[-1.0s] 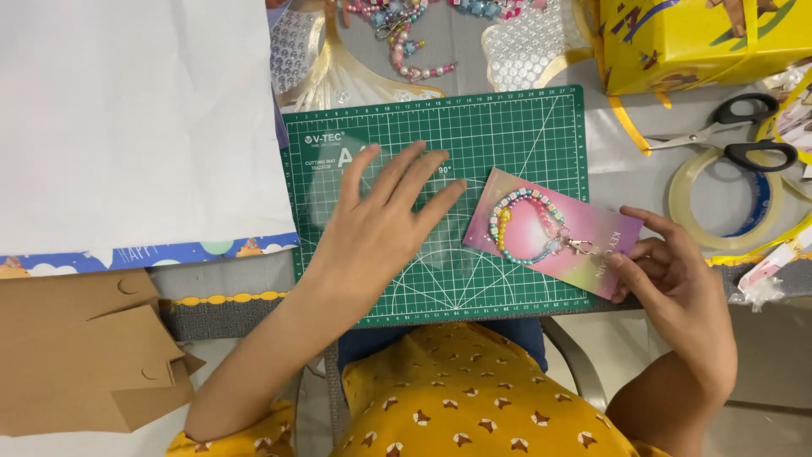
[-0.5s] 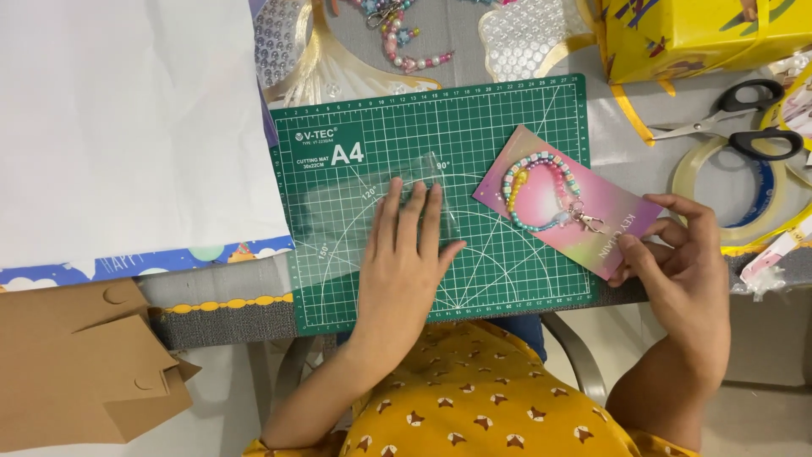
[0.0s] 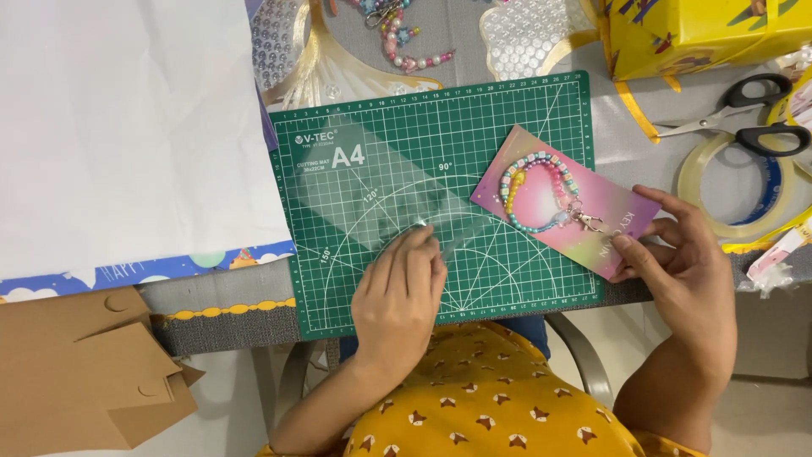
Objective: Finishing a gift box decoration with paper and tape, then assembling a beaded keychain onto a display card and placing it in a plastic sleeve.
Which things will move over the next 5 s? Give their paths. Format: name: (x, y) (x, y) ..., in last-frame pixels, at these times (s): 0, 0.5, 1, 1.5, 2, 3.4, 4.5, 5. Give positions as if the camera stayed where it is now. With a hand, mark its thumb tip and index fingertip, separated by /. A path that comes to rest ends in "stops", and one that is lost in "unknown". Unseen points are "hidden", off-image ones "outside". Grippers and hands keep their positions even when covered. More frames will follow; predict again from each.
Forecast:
pink display card with beaded keychain: (565, 203) (550, 242) (528, 277) (533, 261) (504, 254) (431, 222) (568, 201) (542, 195)
clear plastic sleeve: (384, 193) (366, 190) (376, 196) (374, 206) (365, 215) (436, 225) (570, 207) (532, 201)
left hand: (436, 242)/(431, 249) (417, 244)/(422, 223) (441, 250)/(440, 228) (442, 260)/(442, 228) (444, 244)/(438, 228) (502, 310)/(473, 255) (323, 244)/(273, 217) (385, 296)/(304, 204)
right hand: (621, 242)/(640, 191) (624, 263)/(625, 215) (610, 284)/(594, 234) (605, 274)/(600, 227) (574, 274)/(573, 229) (521, 223)/(524, 216) (582, 224)/(604, 220) (520, 255)/(528, 236)

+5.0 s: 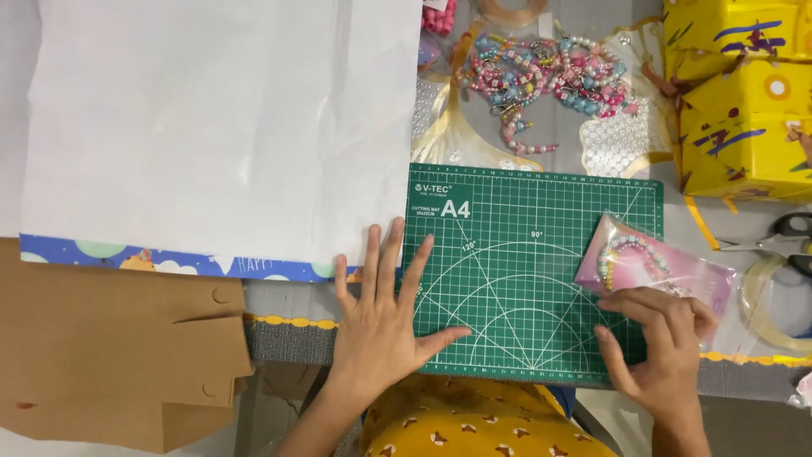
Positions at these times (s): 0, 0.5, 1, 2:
flat brown cardboard box blank: (112, 324) (112, 324) (112, 324) (62, 321)
left hand: (473, 334)/(428, 237) (481, 328)/(431, 242) (83, 383)/(56, 359) outside
right hand: (599, 321)/(609, 305) (596, 320)/(612, 299) (621, 281)/(630, 267) (608, 291)/(611, 281)

